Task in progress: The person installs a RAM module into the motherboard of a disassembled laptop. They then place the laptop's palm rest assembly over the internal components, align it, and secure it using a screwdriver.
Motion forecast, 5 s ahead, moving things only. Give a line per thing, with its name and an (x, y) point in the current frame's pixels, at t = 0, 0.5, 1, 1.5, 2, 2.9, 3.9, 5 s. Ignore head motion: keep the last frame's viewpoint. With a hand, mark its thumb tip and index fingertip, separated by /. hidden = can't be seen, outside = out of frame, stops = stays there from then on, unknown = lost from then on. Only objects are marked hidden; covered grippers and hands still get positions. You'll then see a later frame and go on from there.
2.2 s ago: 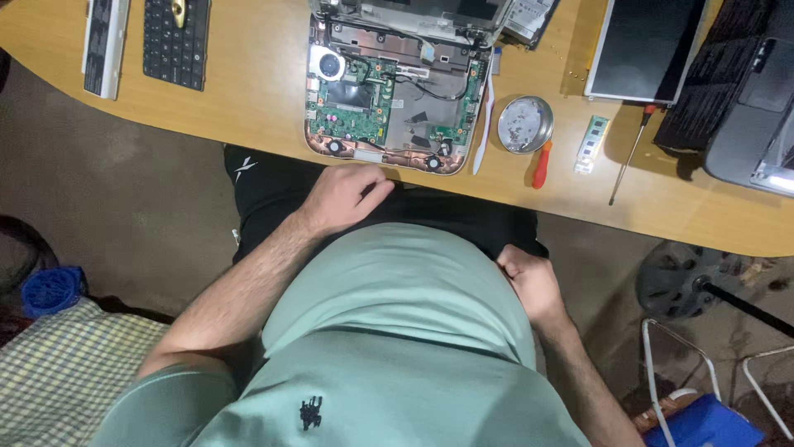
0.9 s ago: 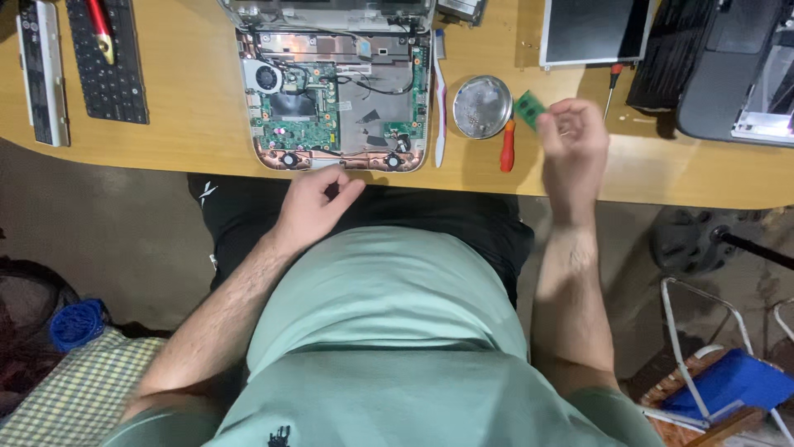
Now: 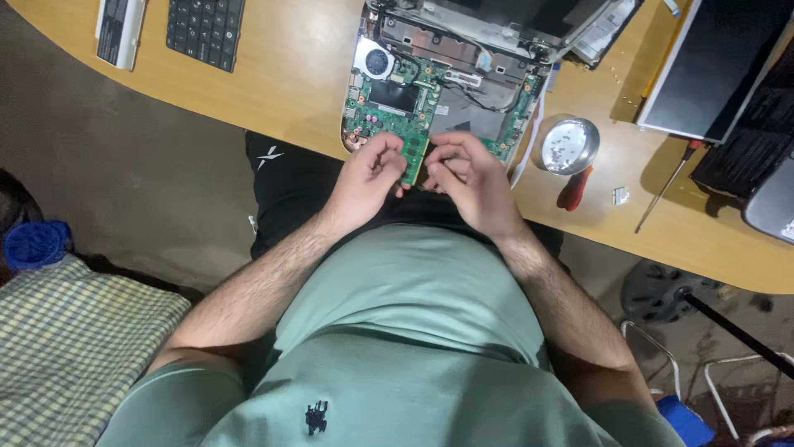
green RAM module: (413, 159) (400, 125) (392, 97) stops
left hand: (401, 160)/(403, 155) (383, 125)/(387, 111) (372, 85)/(373, 84) (380, 109)/(378, 82) (377, 105)/(380, 81) (360, 96)/(377, 81) (371, 96)/(371, 90) (365, 85)/(347, 76)
right hand: (434, 167)/(434, 141) (415, 125)/(415, 114) (405, 99)/(404, 91) (405, 100)/(405, 92) (405, 101)/(407, 89) (403, 103)/(402, 90) (404, 120)/(402, 93) (415, 123)/(417, 105)

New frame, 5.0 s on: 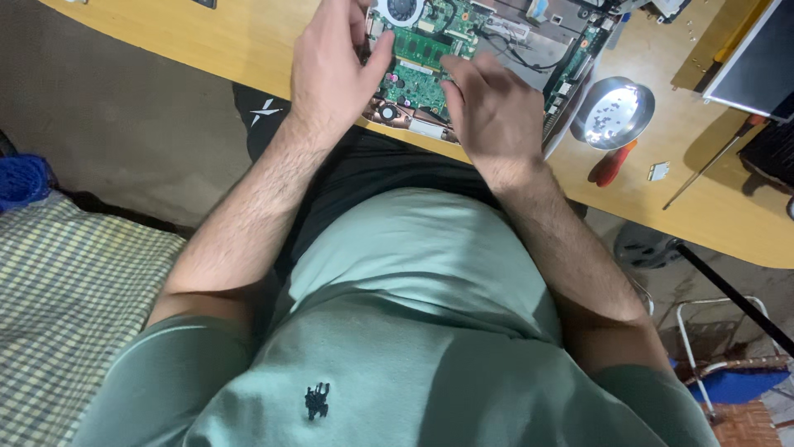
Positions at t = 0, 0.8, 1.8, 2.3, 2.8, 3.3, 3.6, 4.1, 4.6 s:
left hand: (385, 33)/(365, 20) (381, 31)/(355, 33) (384, 47)/(403, 35) (381, 48)/(395, 32) (386, 30)/outside (386, 30)/outside (387, 30)/(363, 39) (399, 45)/(371, 17) (396, 46)/(366, 5)
right hand: (444, 83)/(449, 62) (445, 85)/(452, 63) (454, 75)/(454, 68) (450, 86)/(451, 61) (457, 57)/(467, 86) (453, 55)/(464, 81) (436, 60)/(444, 48) stops

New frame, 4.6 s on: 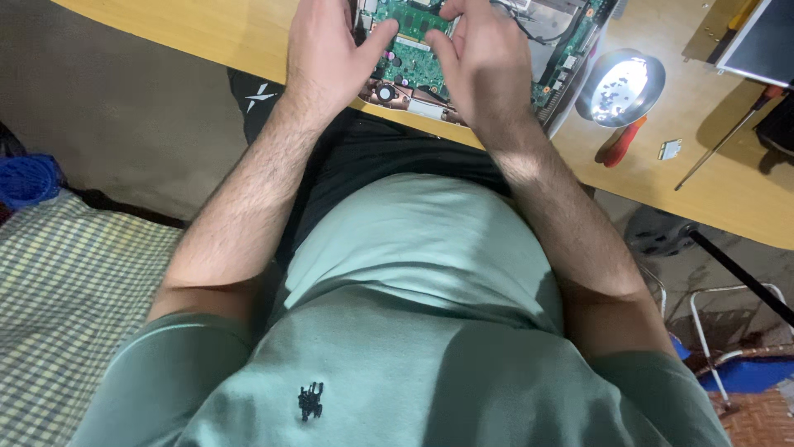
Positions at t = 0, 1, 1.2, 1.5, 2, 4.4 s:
green RAM module: (418, 22) (414, 19) (413, 19) (414, 21) (415, 23) (428, 42)
left hand: (391, 22)/outside (381, 12)/(361, 4) (381, 12)/(364, 4) (381, 5)/(362, 11) (378, 10)/(358, 18) (411, 56)/(402, 28)
right hand: (432, 36)/(445, 18) (435, 36)/(448, 19) (435, 36)/(449, 20) (435, 36)/(449, 22) (435, 39)/(464, 37) (452, 57)/(457, 29)

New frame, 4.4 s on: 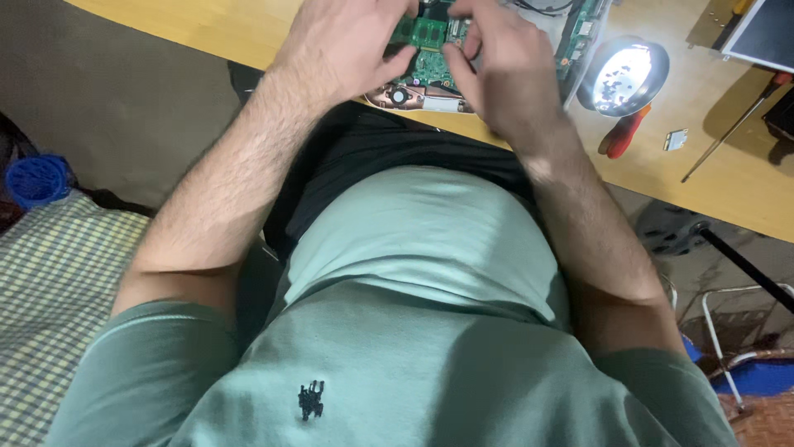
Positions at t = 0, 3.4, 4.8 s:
left hand: (407, 47)/(397, 18) (379, 37)/(381, 20) (361, 62)/(356, 28)
right hand: (448, 47)/(452, 17) (433, 28)/(431, 25) (499, 146)/(498, 137)

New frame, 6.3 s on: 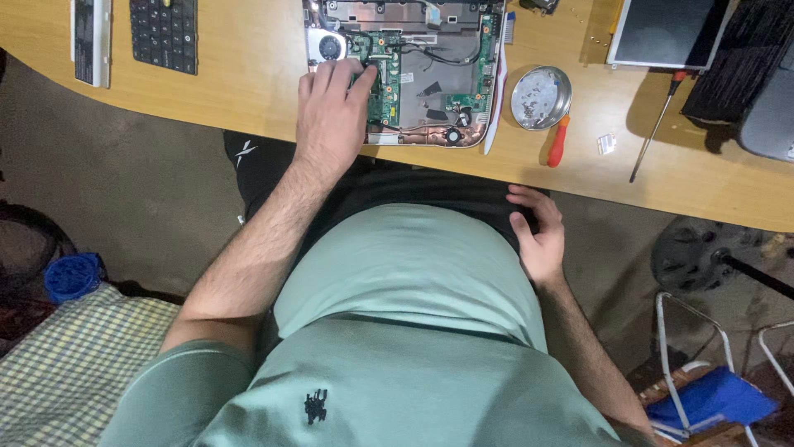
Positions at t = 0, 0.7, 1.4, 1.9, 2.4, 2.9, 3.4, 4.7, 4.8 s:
small white-labelled wireless card: (607, 144) (607, 144) (603, 143) (455, 174) (439, 156) (428, 156) (420, 153) (396, 74) (395, 74)
left hand: (351, 98)/(370, 66) (414, 151)/(410, 139) (410, 152)/(404, 149) (444, 177)/(447, 171) (423, 153)/(434, 154) (419, 157)/(425, 152) (409, 144)/(414, 148) (389, 102)/(378, 84) (389, 101)/(378, 83)
right hand: (515, 211)/(511, 202) (534, 175)/(533, 188) (604, 149)/(616, 143) (464, 181)/(466, 158) (441, 172)/(444, 139) (428, 171)/(430, 140) (420, 168)/(420, 135) (400, 82)/(409, 86) (397, 82)/(409, 86)

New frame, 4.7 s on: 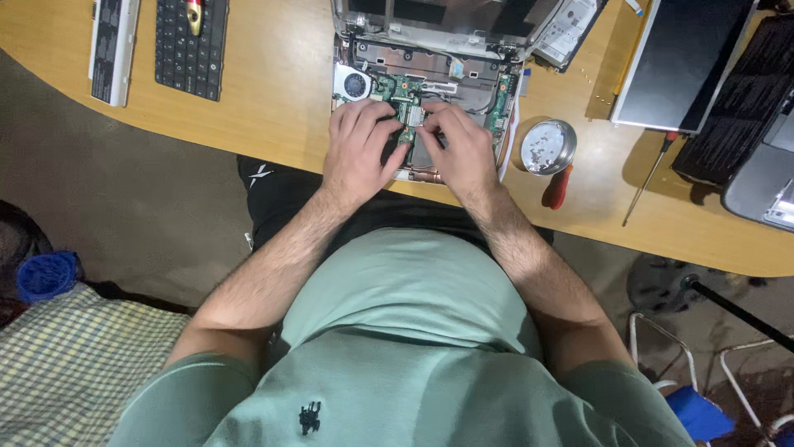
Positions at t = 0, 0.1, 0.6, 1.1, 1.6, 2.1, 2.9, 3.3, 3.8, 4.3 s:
small white-labelled wireless card: (414, 115) (414, 116) (413, 115) (412, 115) (412, 113) (416, 114) (412, 115) (412, 114) (427, 157) (529, 185)
left hand: (407, 142)/(399, 126) (408, 142)/(399, 125) (409, 141)/(401, 119) (411, 142)/(403, 118) (410, 141)/(406, 116) (414, 142)/(417, 120) (410, 141)/(409, 117) (410, 141)/(405, 117) (424, 170)/(428, 145) (462, 197)/(461, 193)
right hand: (420, 126)/(430, 131) (418, 126)/(430, 131) (417, 126)/(431, 135) (416, 123)/(428, 132) (415, 123)/(426, 129) (429, 157)/(432, 157) (416, 137)/(416, 133) (418, 119)/(414, 131) (434, 163)/(431, 166) (539, 191)/(546, 182)

